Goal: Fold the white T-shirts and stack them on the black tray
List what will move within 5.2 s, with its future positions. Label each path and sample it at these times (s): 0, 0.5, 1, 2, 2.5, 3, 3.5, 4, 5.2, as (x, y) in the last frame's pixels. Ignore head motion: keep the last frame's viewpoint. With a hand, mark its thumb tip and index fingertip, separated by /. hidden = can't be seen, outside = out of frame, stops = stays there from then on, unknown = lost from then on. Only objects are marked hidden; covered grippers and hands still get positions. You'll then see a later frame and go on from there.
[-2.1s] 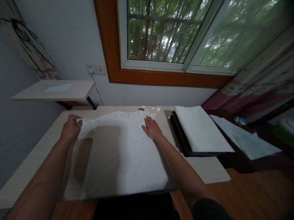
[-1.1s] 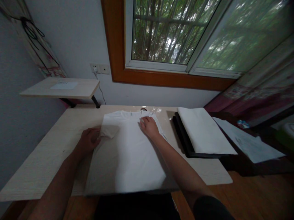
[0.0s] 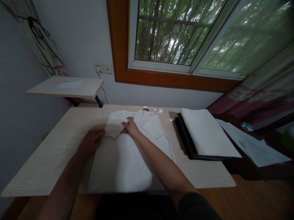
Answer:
white T-shirt: (130, 155) (130, 155) (130, 155) (135, 151) (136, 147) (136, 145) stops
left hand: (101, 138)/(106, 132) (101, 138)/(106, 132) (101, 138)/(106, 133) (124, 121)/(122, 115) (124, 117)/(121, 111) (124, 116)/(121, 110) (123, 115)/(123, 109) (122, 127)/(121, 120) (120, 122)/(121, 115)
right hand: (122, 122)/(126, 119) (113, 136)/(112, 138) (118, 138)/(115, 141) (151, 124)/(153, 118) (150, 119)/(152, 113) (150, 118)/(152, 112) (147, 123)/(149, 116) (147, 123)/(148, 116) (147, 120)/(147, 114)

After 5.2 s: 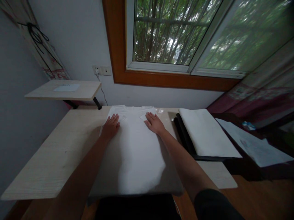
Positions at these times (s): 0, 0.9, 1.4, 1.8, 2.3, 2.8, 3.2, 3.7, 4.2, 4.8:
white T-shirt: (135, 145) (134, 146) (135, 143) (135, 143) (133, 143) (133, 143) (133, 137) (133, 138) stops
left hand: (119, 123)/(120, 116) (119, 131)/(118, 123) (118, 125)/(118, 117) (117, 124)/(118, 117) (109, 136)/(111, 129) (108, 137)/(110, 129) (110, 130)/(111, 123) (105, 139)/(109, 131) (100, 151)/(106, 144) (96, 157)/(98, 158)
right hand: (146, 121)/(146, 115) (153, 130)/(154, 122) (152, 124)/(152, 117) (152, 123)/(152, 116) (157, 133)/(156, 126) (158, 135)/(157, 128) (157, 128)/(156, 122) (162, 135)/(160, 128) (167, 142)/(163, 136) (169, 151)/(164, 143)

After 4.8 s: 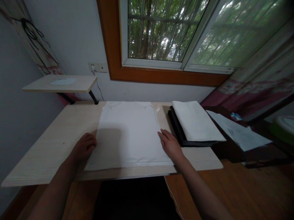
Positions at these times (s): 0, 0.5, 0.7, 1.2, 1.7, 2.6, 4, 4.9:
left hand: (94, 146)/(96, 147) (94, 146)/(92, 151) (93, 145)/(94, 149) (93, 143)/(98, 141) (93, 142)/(96, 144) (92, 144)/(93, 147) (95, 139)/(98, 139) (95, 138)/(97, 139)
right hand: (163, 139)/(158, 133) (163, 141)/(158, 133) (163, 139)/(159, 133) (161, 138)/(159, 134) (162, 138)/(159, 134) (163, 137)/(162, 144) (162, 137)/(160, 136) (164, 137)/(160, 136)

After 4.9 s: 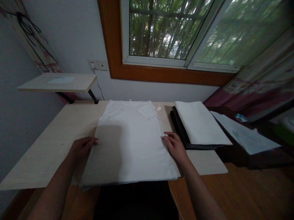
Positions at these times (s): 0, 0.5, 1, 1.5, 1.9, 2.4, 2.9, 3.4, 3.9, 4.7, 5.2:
white T-shirt: (130, 137) (129, 140) (129, 141) (129, 141) (129, 143) (131, 145) (127, 145) (121, 148) (123, 149) (125, 149) (125, 147)
left hand: (94, 140)/(97, 141) (94, 142)/(97, 142) (94, 141)/(97, 141) (101, 127)/(103, 122) (110, 133)/(113, 126) (108, 132)/(112, 128) (110, 131)/(113, 126) (107, 132)/(111, 127) (109, 130)/(113, 129) (119, 129)/(123, 125) (116, 131)/(116, 132)
right hand: (166, 139)/(162, 139) (166, 139)/(163, 140) (167, 138)/(165, 141) (156, 120)/(160, 119) (157, 122)/(160, 122) (161, 125)/(161, 126) (142, 115)/(142, 112) (121, 124)/(117, 124) (131, 135)/(129, 133) (123, 116)/(117, 117) (128, 108)/(125, 109)

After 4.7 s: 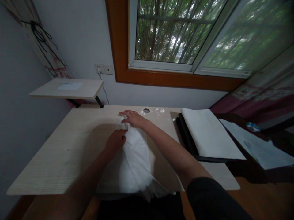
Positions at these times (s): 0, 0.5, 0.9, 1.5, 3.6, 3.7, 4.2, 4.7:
left hand: (124, 137)/(128, 131) (121, 138)/(121, 139) (117, 133)/(117, 128) (115, 133)/(115, 128) (123, 114)/(122, 114) (122, 114)/(123, 114) (123, 118)/(125, 115) (119, 133)/(122, 131)
right hand: (128, 122)/(122, 123) (133, 115)/(131, 116) (127, 113)/(127, 114) (124, 112)/(127, 110) (143, 114)/(143, 115) (143, 114)/(143, 114) (145, 116)/(145, 116) (142, 140)/(138, 138)

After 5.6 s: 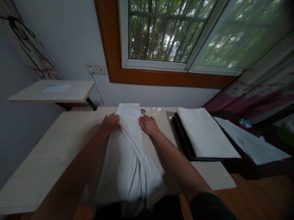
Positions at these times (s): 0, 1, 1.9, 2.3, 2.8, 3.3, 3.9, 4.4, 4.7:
white T-shirt: (129, 151) (131, 148) (129, 143) (130, 145) (128, 144) (127, 146) (129, 147) (131, 149) (131, 149)
left hand: (119, 120)/(121, 119) (122, 145)/(126, 139) (119, 143)/(122, 135) (113, 154)/(116, 147) (123, 165)/(131, 154) (116, 164)/(116, 165) (106, 184)/(110, 183) (112, 189)/(107, 195) (116, 165)/(118, 166)
right hand: (140, 122)/(137, 120) (143, 140)/(139, 135) (146, 138)/(146, 133) (160, 153)/(163, 154) (129, 175)/(126, 169) (138, 186)/(137, 171) (156, 184)/(152, 182) (159, 190)/(162, 195) (151, 162)/(149, 162)

